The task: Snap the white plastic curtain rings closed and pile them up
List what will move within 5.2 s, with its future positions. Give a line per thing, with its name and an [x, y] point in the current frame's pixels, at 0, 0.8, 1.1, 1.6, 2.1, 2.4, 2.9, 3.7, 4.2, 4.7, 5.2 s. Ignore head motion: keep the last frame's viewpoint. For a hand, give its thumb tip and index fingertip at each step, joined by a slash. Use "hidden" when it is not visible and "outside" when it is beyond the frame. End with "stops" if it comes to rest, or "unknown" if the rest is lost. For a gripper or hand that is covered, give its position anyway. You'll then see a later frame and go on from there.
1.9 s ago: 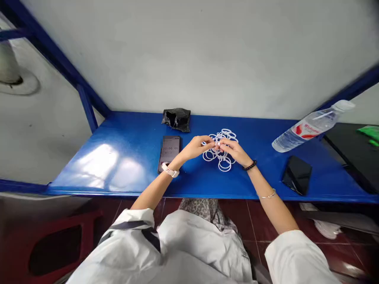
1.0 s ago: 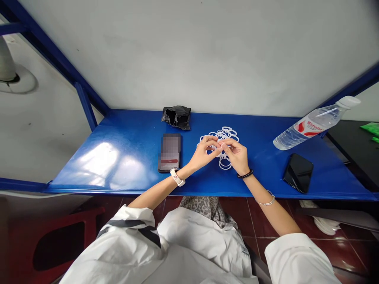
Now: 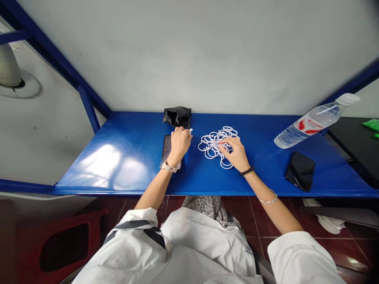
white plastic curtain ring: [190, 132] [188, 140] [188, 140] [188, 140] [188, 140] [188, 140] [188, 140] [188, 140] [188, 140] [188, 140] hidden
white plastic curtain ring: hidden [220, 145] [218, 149] [220, 150] [220, 151] [202, 141] [190, 138] [189, 139] [189, 139] [189, 139] hidden
white plastic curtain ring: hidden hidden hidden hidden hidden hidden hidden [227, 151] [221, 150] [219, 149] [209, 141]
left hand: [190, 135]/[189, 139] [226, 151]/[224, 140] [229, 155]/[222, 145] [232, 158]/[217, 150] [230, 157]/[218, 151] [208, 142]/[202, 138] [191, 141]/[185, 140] [228, 159]/[223, 158] [225, 158]/[221, 144] [222, 156]/[217, 148] [213, 145]/[208, 137]
right hand: [218, 145]/[219, 146] [219, 149]/[221, 147] [220, 147]/[220, 146] [222, 147]/[220, 149] [223, 147]/[222, 150] [230, 138]/[224, 136] [215, 150]/[218, 149] [219, 144]/[217, 145] [221, 146]/[220, 147] [218, 144]/[218, 147] [220, 136]/[219, 140]

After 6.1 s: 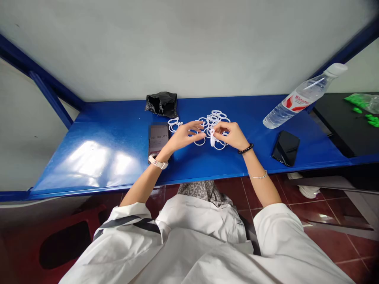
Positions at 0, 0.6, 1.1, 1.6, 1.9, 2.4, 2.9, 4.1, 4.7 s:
white plastic curtain ring: [213, 138] [207, 134] [208, 136] [186, 124] [179, 124] stops
white plastic curtain ring: hidden hidden hidden [199, 140] [199, 141] [209, 120] [212, 130] [207, 126] [208, 135]
left hand: [207, 134]/[205, 123] [212, 141]/[210, 137] [213, 141]/[210, 142] [189, 127]/[186, 118] [180, 127]/[179, 124] [201, 124]/[201, 122] [203, 132]/[202, 134] [213, 131]/[210, 125] [214, 137]/[213, 134]
right hand: [213, 133]/[213, 134] [207, 132]/[206, 131] [207, 132]/[209, 134] [201, 137]/[202, 138] [198, 146]/[199, 149] [214, 125]/[214, 127] [216, 127]/[218, 129] [211, 130]/[210, 131] [209, 129]/[210, 131]

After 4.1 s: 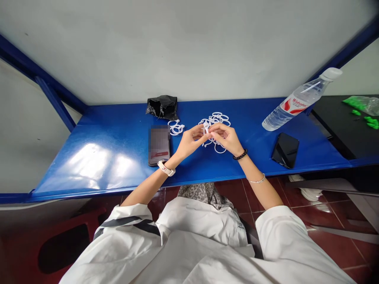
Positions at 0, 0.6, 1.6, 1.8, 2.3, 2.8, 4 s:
white plastic curtain ring: [206, 129] [207, 138] [205, 139] [194, 131] [182, 127] hidden hidden
left hand: [212, 134]/[209, 128] [213, 140]/[213, 137] [210, 141]/[208, 137] [200, 132]/[196, 127] [183, 127]/[183, 122] [202, 136]/[203, 133] [215, 144]/[204, 143]
right hand: [210, 133]/[209, 133] [209, 132]/[209, 133] [208, 132]/[208, 135] [210, 127]/[206, 127] [205, 142]/[199, 141] [206, 138]/[201, 139] [208, 133]/[209, 137]

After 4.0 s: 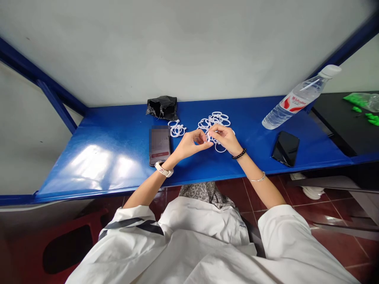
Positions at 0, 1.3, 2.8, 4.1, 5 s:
white plastic curtain ring: [208, 137] [204, 135] [181, 141] stops
white plastic curtain ring: hidden hidden [209, 135] [207, 141] [181, 127]
left hand: [215, 143]/[204, 142] [209, 139]/[200, 140] [213, 143]/[212, 128] [213, 145]/[205, 143] [182, 132]/[182, 124]
right hand: [208, 133]/[209, 137] [211, 126]/[209, 133] [208, 137]/[211, 136] [207, 137]/[209, 138] [216, 124]/[213, 128]

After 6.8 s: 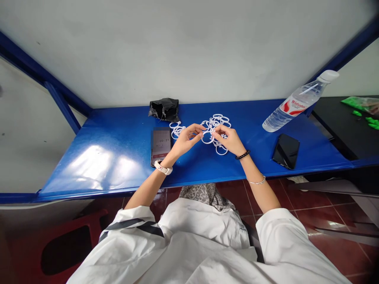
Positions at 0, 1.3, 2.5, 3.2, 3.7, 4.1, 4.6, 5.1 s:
white plastic curtain ring: [207, 137] [204, 144] [203, 146] [196, 140] hidden hidden hidden hidden
white plastic curtain ring: hidden hidden hidden hidden [204, 130] [206, 136] [209, 136] [208, 139]
left hand: [206, 133]/[207, 131] [214, 141]/[203, 144] [214, 142]/[205, 145] [196, 141]/[200, 139] [202, 142]/[208, 134] [205, 139]/[206, 141] [212, 140]/[208, 137] [214, 145]/[210, 136]
right hand: [211, 133]/[214, 136] [207, 143]/[208, 143] [209, 145]/[210, 143] [211, 137]/[211, 139] [214, 134]/[214, 135] [215, 131]/[213, 131] [211, 133]/[211, 132] [212, 137]/[212, 136]

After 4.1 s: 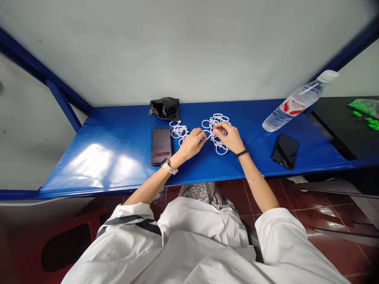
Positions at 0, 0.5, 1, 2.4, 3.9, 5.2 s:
white plastic curtain ring: [206, 135] [209, 135] [207, 139] [192, 136] hidden hidden
white plastic curtain ring: hidden hidden hidden hidden [207, 138] [194, 133]
left hand: [205, 138]/[205, 141] [212, 139]/[208, 137] [214, 145]/[209, 135] [193, 139]/[190, 130] [212, 143]/[211, 131] [195, 136]/[196, 130]
right hand: [215, 130]/[212, 130] [211, 132]/[211, 131] [212, 136]/[212, 135] [213, 135]/[215, 138] [208, 135]/[210, 136] [220, 127]/[217, 129]

